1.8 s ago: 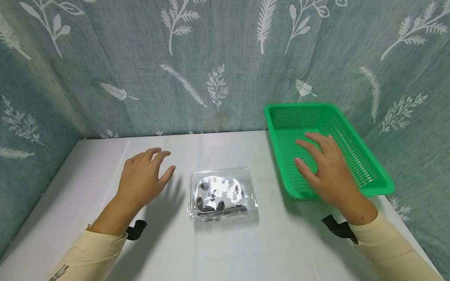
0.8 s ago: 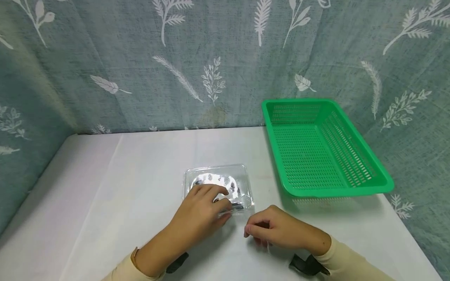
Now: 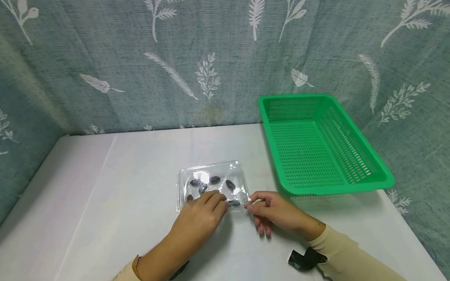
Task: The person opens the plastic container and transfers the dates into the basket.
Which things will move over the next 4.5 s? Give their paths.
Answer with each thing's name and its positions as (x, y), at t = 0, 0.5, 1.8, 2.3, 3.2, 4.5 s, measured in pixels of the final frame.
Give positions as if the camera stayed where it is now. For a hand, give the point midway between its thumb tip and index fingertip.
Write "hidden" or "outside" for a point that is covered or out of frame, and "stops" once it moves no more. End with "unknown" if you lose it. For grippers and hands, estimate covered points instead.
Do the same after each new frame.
left hand: (217, 206) (212, 202) (193, 207) (191, 206) (198, 202) (180, 207)
right hand: (241, 209) (240, 209) (219, 205) (221, 206) stops

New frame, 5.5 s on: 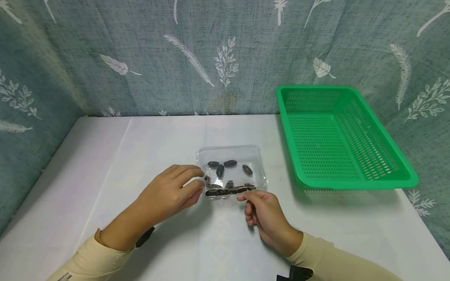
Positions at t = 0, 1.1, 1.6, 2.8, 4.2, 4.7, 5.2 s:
left hand: (197, 185) (237, 191) (233, 187) (251, 190) (219, 115) (194, 132) (186, 156)
right hand: (233, 197) (237, 196) (255, 191) (257, 197) (257, 199) stops

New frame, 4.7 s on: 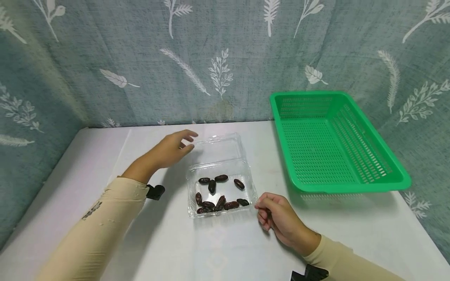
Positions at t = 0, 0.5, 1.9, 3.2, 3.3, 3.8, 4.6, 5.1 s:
dark brown date: (221, 203) (221, 203) (221, 203) (218, 205) (218, 206) (219, 205) (252, 166) (304, 140)
left hand: (191, 140) (183, 163) (185, 179) stops
right hand: (252, 206) (251, 207) (216, 190) (211, 204) (210, 204) (213, 204) (244, 167) (300, 143)

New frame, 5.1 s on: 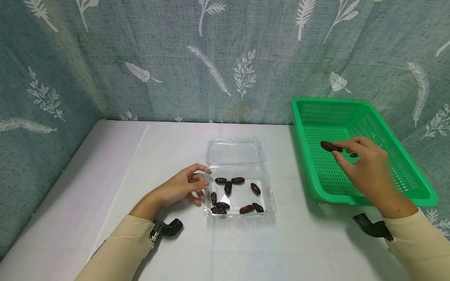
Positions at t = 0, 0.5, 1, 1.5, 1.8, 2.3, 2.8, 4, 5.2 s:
dark brown date: (330, 147) (331, 153) (322, 164) (322, 172) (326, 180) (334, 188) stops
right hand: (326, 150) (327, 156) (317, 164) (316, 172) (316, 170) (317, 152) (286, 163) (223, 184) (219, 193)

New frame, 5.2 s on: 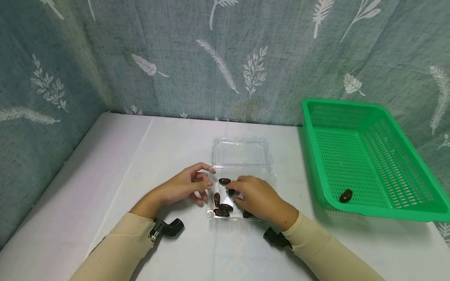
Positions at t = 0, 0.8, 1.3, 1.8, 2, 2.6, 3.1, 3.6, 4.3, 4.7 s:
dark brown date: (232, 191) (235, 189) (242, 184) (252, 170) (263, 169) (318, 158) (338, 166) (338, 175) (336, 187) (335, 187)
right hand: (224, 194) (226, 190) (229, 184) (244, 172) (255, 169) (311, 158) (331, 161) (328, 169) (324, 179) (325, 180)

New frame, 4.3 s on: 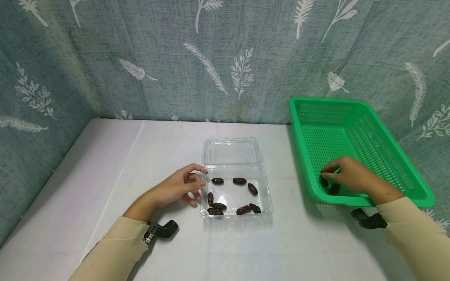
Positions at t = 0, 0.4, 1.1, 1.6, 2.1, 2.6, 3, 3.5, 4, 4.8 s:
right hand: (313, 174) (314, 175) (309, 159) (277, 168) (241, 179) (213, 194) (210, 204) stops

